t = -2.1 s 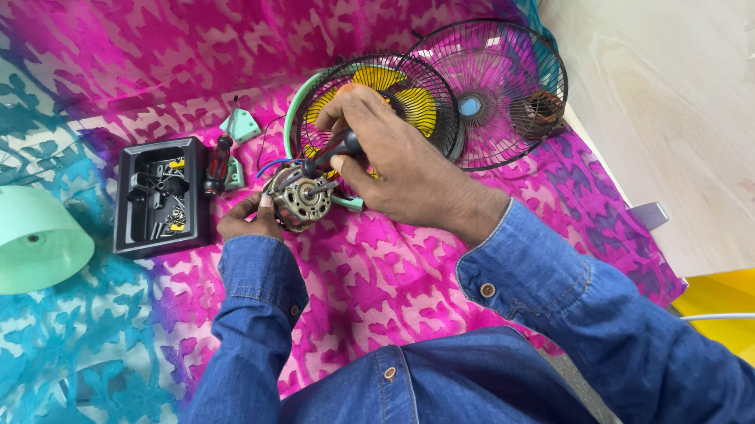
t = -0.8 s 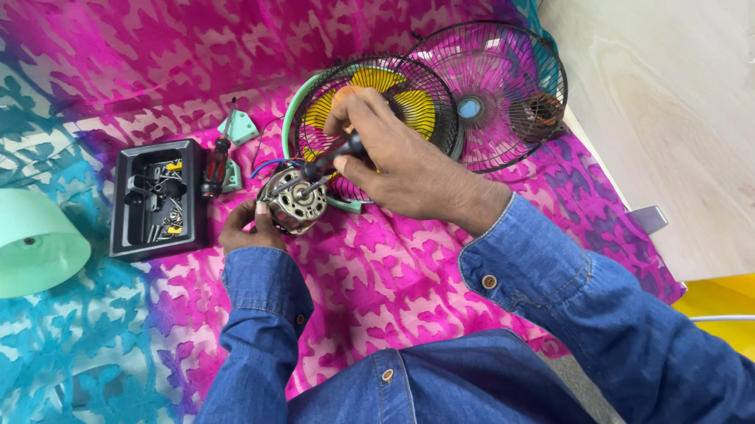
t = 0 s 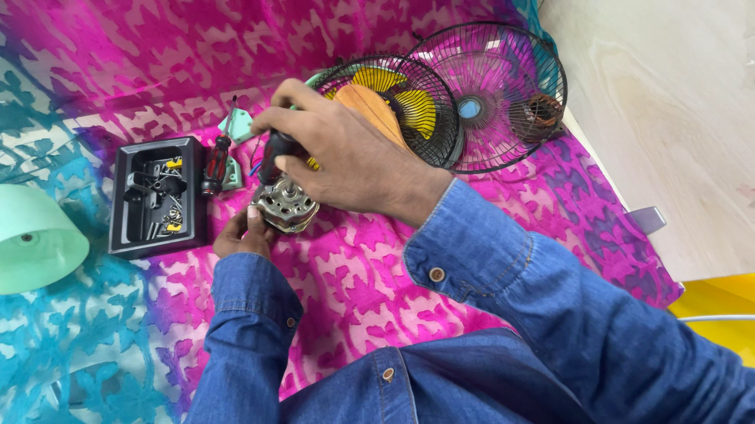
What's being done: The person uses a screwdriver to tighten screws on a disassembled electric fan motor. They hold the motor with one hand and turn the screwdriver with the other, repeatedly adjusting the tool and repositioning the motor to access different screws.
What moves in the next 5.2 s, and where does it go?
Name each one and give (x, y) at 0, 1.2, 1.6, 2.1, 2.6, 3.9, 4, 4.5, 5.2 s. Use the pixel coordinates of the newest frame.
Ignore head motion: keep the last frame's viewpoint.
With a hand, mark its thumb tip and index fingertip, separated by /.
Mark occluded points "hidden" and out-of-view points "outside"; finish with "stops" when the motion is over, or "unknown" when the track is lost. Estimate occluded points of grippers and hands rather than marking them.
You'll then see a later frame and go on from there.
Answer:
round metal fan motor: (287, 203) (272, 222) stops
black and red handled screwdriver: (277, 158) (175, 150) hidden hidden hidden hidden hidden (185, 159) (187, 156)
left hand: (252, 210)/(256, 207) (251, 221)/(243, 210) (278, 231)/(250, 205) (276, 221)/(252, 203) (280, 218)/(247, 205) stops
right hand: (287, 166)/(256, 133) (164, 179)/(146, 130) (177, 168)/(156, 116) (159, 165)/(139, 128) (158, 183)/(157, 149) (164, 184)/(156, 157) (163, 185)/(151, 155) (180, 173)/(159, 147) (176, 169)/(156, 144)

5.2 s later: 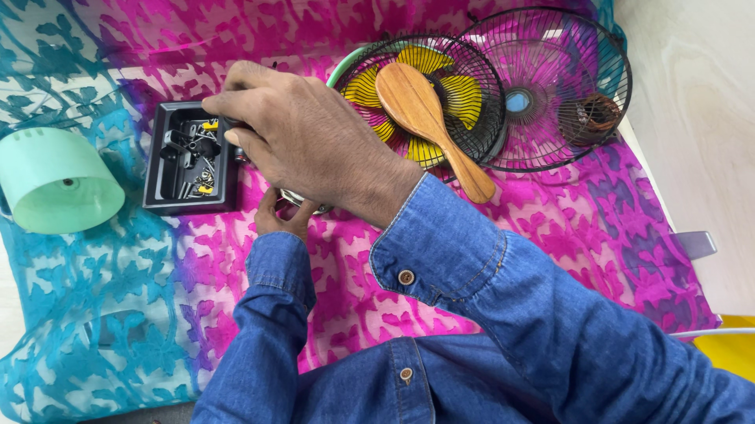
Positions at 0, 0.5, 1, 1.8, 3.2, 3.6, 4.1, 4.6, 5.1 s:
black and red handled screwdriver: (237, 124) (245, 129) (241, 127) hidden hidden hidden (261, 124) (266, 126) (285, 152)
right hand: (225, 136)/(209, 108) (227, 160)/(223, 121) (223, 153)/(224, 114) (231, 150)/(219, 121) (235, 146)/(232, 107) (258, 148)/(218, 121) (242, 152)/(243, 112) (263, 144)/(235, 106) (272, 139)/(249, 108)

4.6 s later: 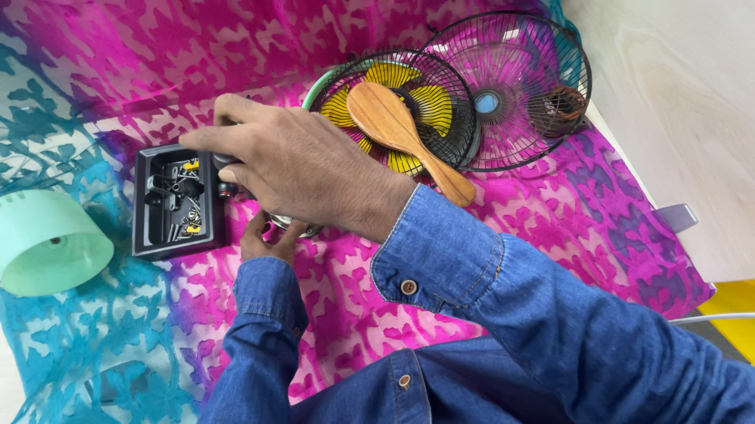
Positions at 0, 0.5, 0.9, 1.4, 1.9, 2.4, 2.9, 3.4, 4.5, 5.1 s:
black and red handled screwdriver: (229, 161) (250, 184) (246, 185) (243, 187) hidden hidden hidden hidden hidden hidden
right hand: (228, 178)/(197, 146) (236, 173)/(210, 146) (218, 172)/(206, 148) (227, 175)/(206, 155) (210, 178)/(196, 164) (223, 175)/(196, 158) (211, 187)/(197, 169) (232, 182)/(203, 159) (205, 187)/(202, 160) (212, 187)/(211, 158)

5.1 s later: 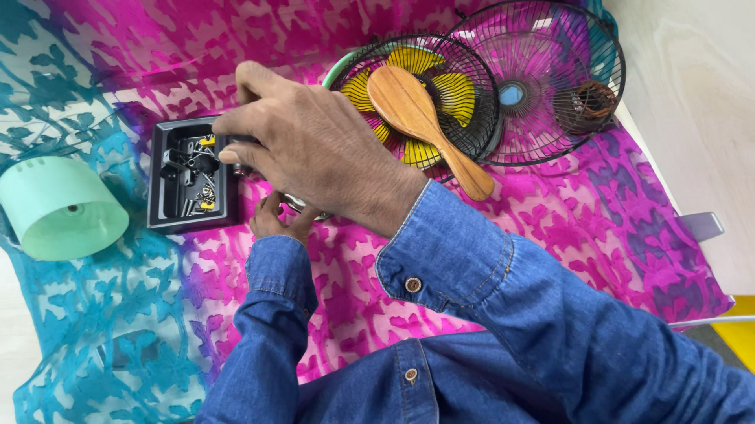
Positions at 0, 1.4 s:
right hand: (227, 164)/(226, 134) (241, 157)/(202, 131)

